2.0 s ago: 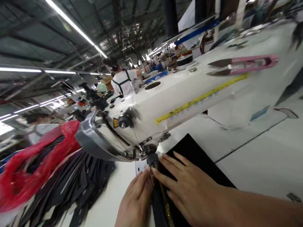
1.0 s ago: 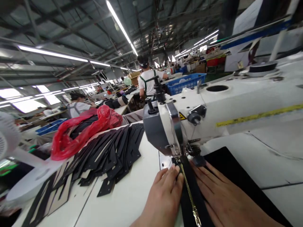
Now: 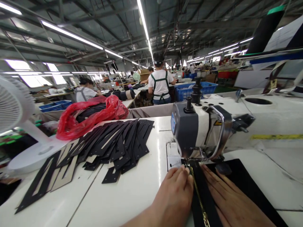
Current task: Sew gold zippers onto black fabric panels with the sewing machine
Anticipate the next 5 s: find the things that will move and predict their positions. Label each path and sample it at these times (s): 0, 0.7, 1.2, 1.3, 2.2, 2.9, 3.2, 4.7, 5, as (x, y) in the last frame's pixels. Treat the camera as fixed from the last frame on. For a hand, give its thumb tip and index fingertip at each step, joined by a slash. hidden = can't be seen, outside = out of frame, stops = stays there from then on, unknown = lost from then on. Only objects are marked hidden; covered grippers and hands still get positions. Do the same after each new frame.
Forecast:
black fabric panel with gold zipper: (218, 195) (219, 199) (218, 198) (220, 199) (229, 199) (220, 189) (219, 178) stops
left hand: (193, 186)/(196, 177) (195, 185)/(198, 178) (195, 184)/(198, 178) (195, 186)/(200, 180) (193, 199)/(201, 194) (191, 192)/(196, 187) (187, 180)/(190, 179) (197, 214)/(201, 204) (199, 212)/(200, 205)
right hand: (216, 202)/(196, 178) (216, 201)/(198, 176) (214, 199)/(196, 177) (214, 199)/(196, 176) outside/(200, 199) (229, 225)/(203, 191) (222, 211)/(197, 178) (226, 217)/(201, 201) (230, 214)/(201, 198)

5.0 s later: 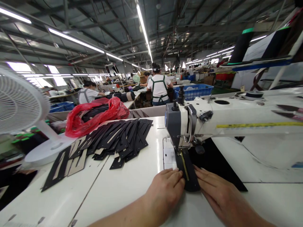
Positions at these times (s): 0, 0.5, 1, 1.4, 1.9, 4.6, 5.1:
black fabric panel with gold zipper: (201, 161) (200, 157) (198, 150) (197, 149) (196, 148) (211, 172) (211, 171)
left hand: (184, 183)/(187, 180) (183, 172)/(183, 173) (179, 162)/(178, 164) (179, 162)/(180, 162) (179, 161)/(180, 161) (196, 208)/(203, 199) (229, 211)/(235, 195)
right hand: (206, 184)/(187, 175) (202, 174)/(187, 168) (195, 160)/(186, 162) (194, 157)/(187, 159) (194, 156)/(189, 158) unknown

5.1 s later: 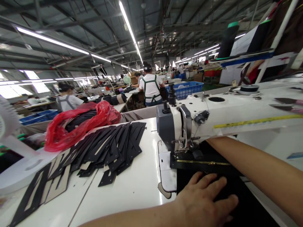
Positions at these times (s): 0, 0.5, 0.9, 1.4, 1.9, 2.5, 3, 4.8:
black fabric panel with gold zipper: (211, 173) (215, 185) (214, 178) (215, 180) (216, 181) (216, 173) (218, 172) (200, 202)
left hand: (235, 219)/(238, 199) (174, 173)/(178, 168) (170, 159)/(172, 163) (174, 170)/(177, 167) (177, 168)/(179, 168) (177, 166)/(179, 168) (177, 168)/(178, 167) (180, 201)/(187, 191)

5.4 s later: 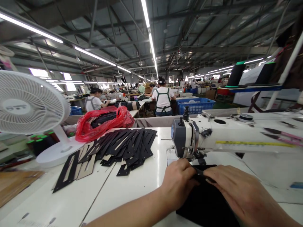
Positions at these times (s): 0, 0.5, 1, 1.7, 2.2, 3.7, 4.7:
black fabric panel with gold zipper: (201, 199) (207, 191) (205, 186) (209, 194) (211, 196) (208, 200) (209, 193)
left hand: (198, 180)/(196, 178) (191, 175)/(194, 175) (181, 189)/(179, 196) (184, 183)/(184, 184) (181, 184)/(183, 187) (185, 181)/(187, 183) (181, 184)/(186, 180)

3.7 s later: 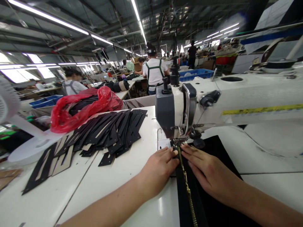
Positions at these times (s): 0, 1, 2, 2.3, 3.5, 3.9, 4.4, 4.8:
black fabric panel with gold zipper: (206, 183) (206, 174) (209, 173) (208, 170) (203, 153) (202, 151) (197, 150) (199, 152)
left hand: (178, 164)/(181, 165) (174, 166)/(180, 160) (183, 189)/(187, 180) (182, 186)/(186, 177) (178, 169)/(182, 163) (177, 167)/(183, 163) (178, 163)/(178, 165) (180, 163)/(181, 165)
right hand: (193, 162)/(178, 152) (189, 171)/(183, 167) (199, 194)/(186, 174) (196, 189)/(185, 169) (185, 176)/(181, 156) (195, 170)/(179, 163) (192, 149)/(193, 156) (182, 143)/(187, 148)

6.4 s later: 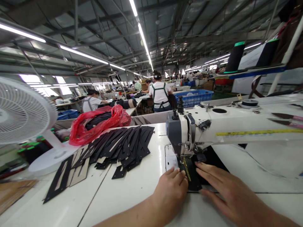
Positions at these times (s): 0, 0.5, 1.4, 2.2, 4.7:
black fabric panel with gold zipper: (201, 167) (203, 168) (200, 163) (198, 160) hidden
left hand: (185, 183)/(189, 181) (186, 178)/(189, 180) (183, 176)/(185, 177) (181, 169)/(182, 171) unknown
right hand: (206, 186)/(197, 173) (200, 184)/(189, 178) (193, 173)/(185, 167) (192, 167)/(184, 164) unknown

